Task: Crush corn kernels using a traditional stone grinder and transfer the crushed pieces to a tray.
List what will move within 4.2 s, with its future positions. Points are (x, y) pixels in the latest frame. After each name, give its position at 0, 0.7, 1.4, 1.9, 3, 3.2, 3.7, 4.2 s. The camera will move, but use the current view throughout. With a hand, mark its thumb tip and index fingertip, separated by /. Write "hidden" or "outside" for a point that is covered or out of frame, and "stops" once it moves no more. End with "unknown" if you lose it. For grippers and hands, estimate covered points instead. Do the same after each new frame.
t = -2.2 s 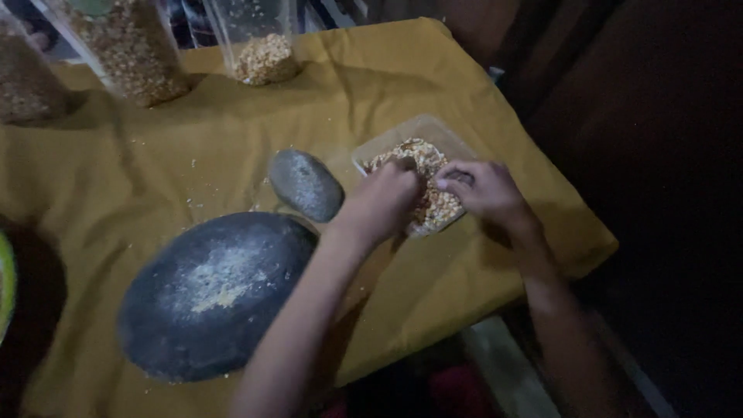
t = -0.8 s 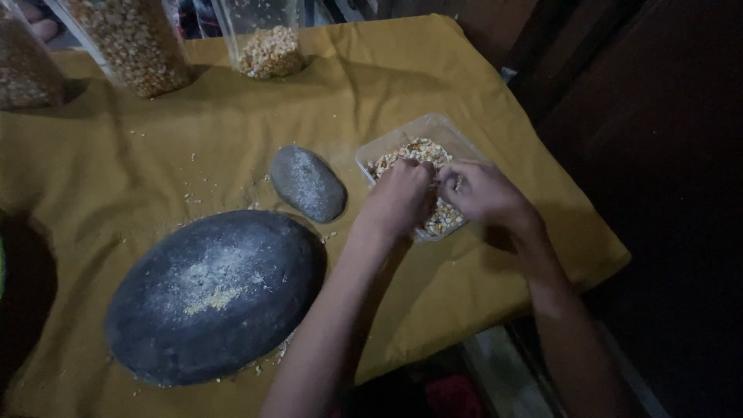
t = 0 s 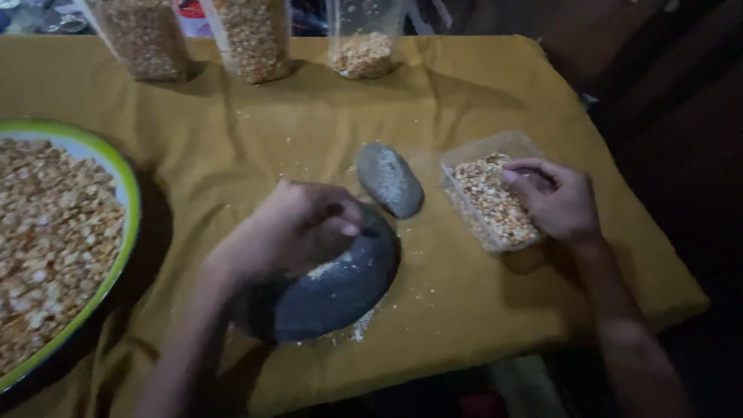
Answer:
small oval grey pounding stone: (389, 180) (389, 180) (389, 180) (387, 179) (285, 233) (276, 207) (280, 217) (317, 235)
left hand: (349, 228)/(352, 229) (309, 249)/(307, 242) (297, 235)/(306, 225) (293, 208)/(303, 192) (287, 195)/(302, 187) (284, 195)/(299, 185) (292, 193)/(304, 186) (294, 191)/(308, 181)
right hand: (506, 178)/(504, 167) (325, 242)/(324, 237) (394, 156)/(403, 147) (372, 186)/(399, 138) (274, 269)/(251, 228) (277, 213)/(259, 169) (270, 229)/(256, 200) (308, 264)/(296, 217)

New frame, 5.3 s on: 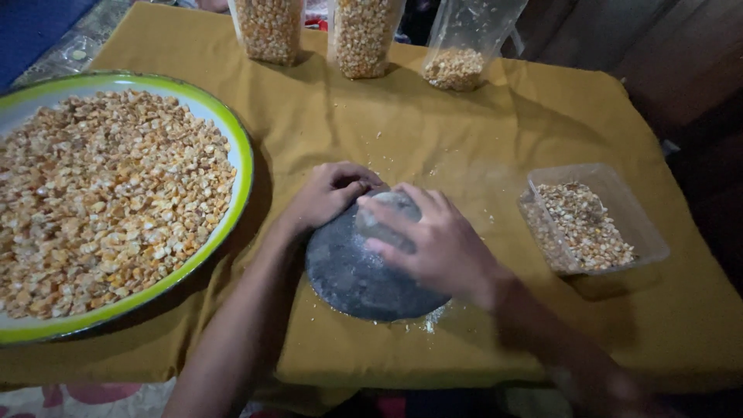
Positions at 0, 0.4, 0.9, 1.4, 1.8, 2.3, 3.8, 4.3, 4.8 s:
small oval grey pounding stone: (389, 221) (481, 178) (468, 189) (477, 186) stops
left hand: (370, 184)/(383, 183) (376, 199)/(383, 196) (383, 244)/(387, 230) (385, 250)/(384, 238) (385, 245)/(384, 233) (254, 218)/(252, 209) (539, 236)/(544, 225) (544, 228)/(534, 220) (546, 223)/(540, 216)
right hand: (371, 248)/(365, 207) (514, 133)/(467, 138) (483, 159)/(476, 182) (405, 242)/(396, 223) (397, 251)/(393, 241) (320, 224)/(317, 213) (585, 234)/(582, 222) (561, 234)/(555, 225) (560, 243)/(556, 233)

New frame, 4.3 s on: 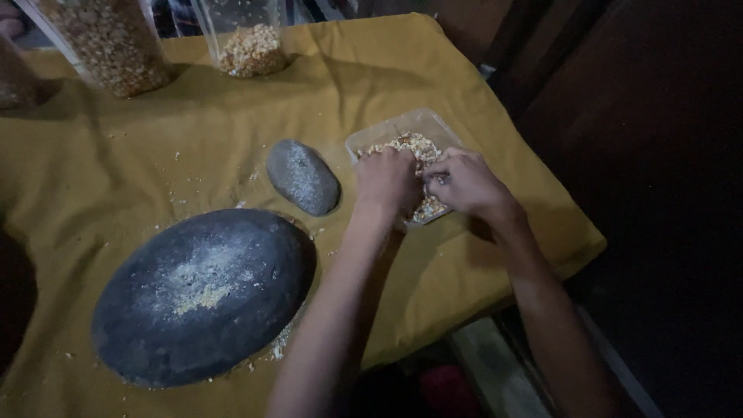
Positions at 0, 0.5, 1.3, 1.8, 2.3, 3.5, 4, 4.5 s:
small oval grey pounding stone: (303, 178) (303, 178) (303, 178) (303, 178) (303, 178) (303, 178) (303, 178) (332, 176)
left hand: (414, 185)/(405, 179) (414, 179)/(408, 174) (418, 180)/(418, 168) (281, 220)/(282, 210) (237, 286)/(241, 268) (232, 276)/(231, 266) (231, 273)/(234, 262) (201, 212)/(202, 192)
right hand: (432, 185)/(425, 177) (432, 193)/(427, 185) (446, 150)/(447, 151) (397, 165)/(392, 151) (257, 257)/(251, 259) (259, 260)/(253, 253) (265, 239)/(256, 235) (301, 176)/(329, 151)

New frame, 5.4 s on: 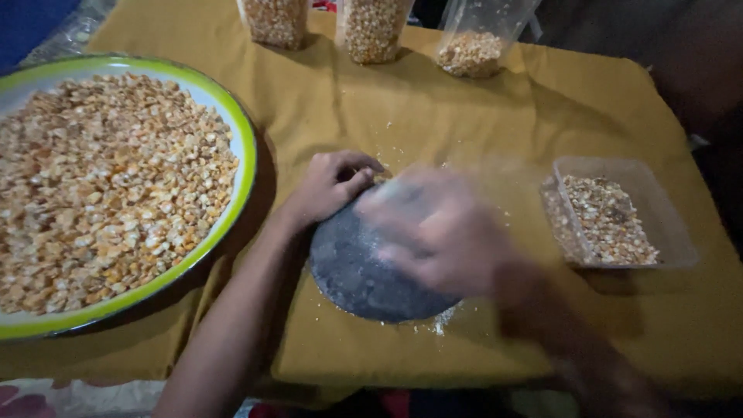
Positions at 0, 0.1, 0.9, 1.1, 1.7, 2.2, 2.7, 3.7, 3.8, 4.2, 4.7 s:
small oval grey pounding stone: (403, 207) (390, 220) (405, 218) (446, 186) (416, 215) (482, 178) (482, 191) stops
left hand: (369, 173)/(381, 171) (370, 174)/(381, 174) (367, 173)/(382, 173) (372, 172)/(383, 170) (373, 174)/(385, 170) (371, 174)/(384, 170) (367, 176)/(381, 169) (367, 177)/(379, 170) (374, 187)/(383, 179) (409, 239)/(410, 230) (409, 244)/(408, 231)
right hand: (375, 245)/(360, 213) (374, 255)/(355, 211) (389, 245)/(376, 200) (431, 201)/(418, 149) (403, 243)/(390, 196) (496, 126)/(462, 138) (502, 149)/(481, 155) (489, 186)/(486, 174) (489, 187)/(489, 176) (489, 189)/(489, 183) (491, 188)/(491, 183)

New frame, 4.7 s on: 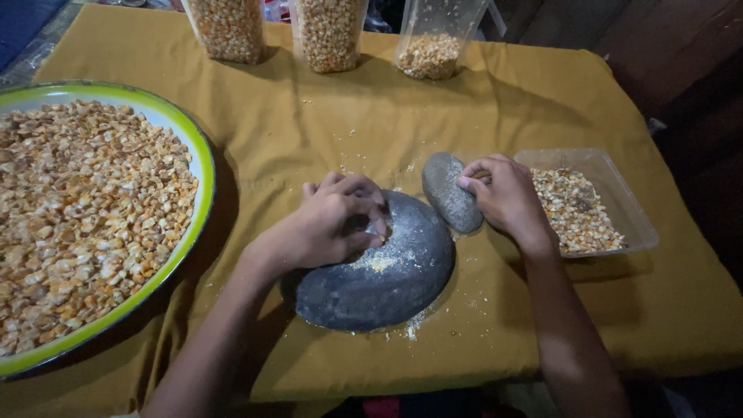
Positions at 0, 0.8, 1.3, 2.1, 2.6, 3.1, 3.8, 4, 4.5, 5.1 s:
left hand: (380, 250)/(379, 237) (273, 227)/(272, 198) (108, 260)/(101, 251) (425, 249)/(406, 249) (528, 236)/(530, 215) (515, 204)/(521, 197) (550, 235)/(545, 226) (551, 237)/(550, 233) (564, 238)/(556, 234) (568, 231)/(567, 223)
right hand: (462, 186)/(462, 181) (331, 215)/(327, 198) (128, 258)/(122, 248) (580, 207)/(580, 205) (571, 204)/(569, 201) (561, 224)/(562, 217) (579, 204)/(581, 201) (580, 201)/(584, 200) (580, 203)/(587, 201) (593, 200)/(595, 191)

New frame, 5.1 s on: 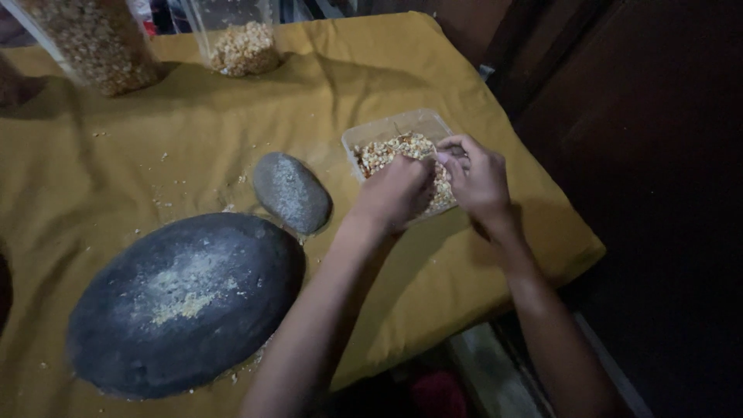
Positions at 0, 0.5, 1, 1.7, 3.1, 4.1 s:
left hand: (426, 194)/(425, 185) (289, 195)/(294, 190) (215, 282)/(213, 278) (216, 293)/(214, 277) (232, 275)/(242, 267) (210, 294)/(216, 280)
right hand: (440, 157)/(440, 148) (444, 158)/(441, 150) (224, 274)/(221, 271) (230, 273)/(226, 271) (433, 145)/(444, 153) (235, 280)/(233, 269)

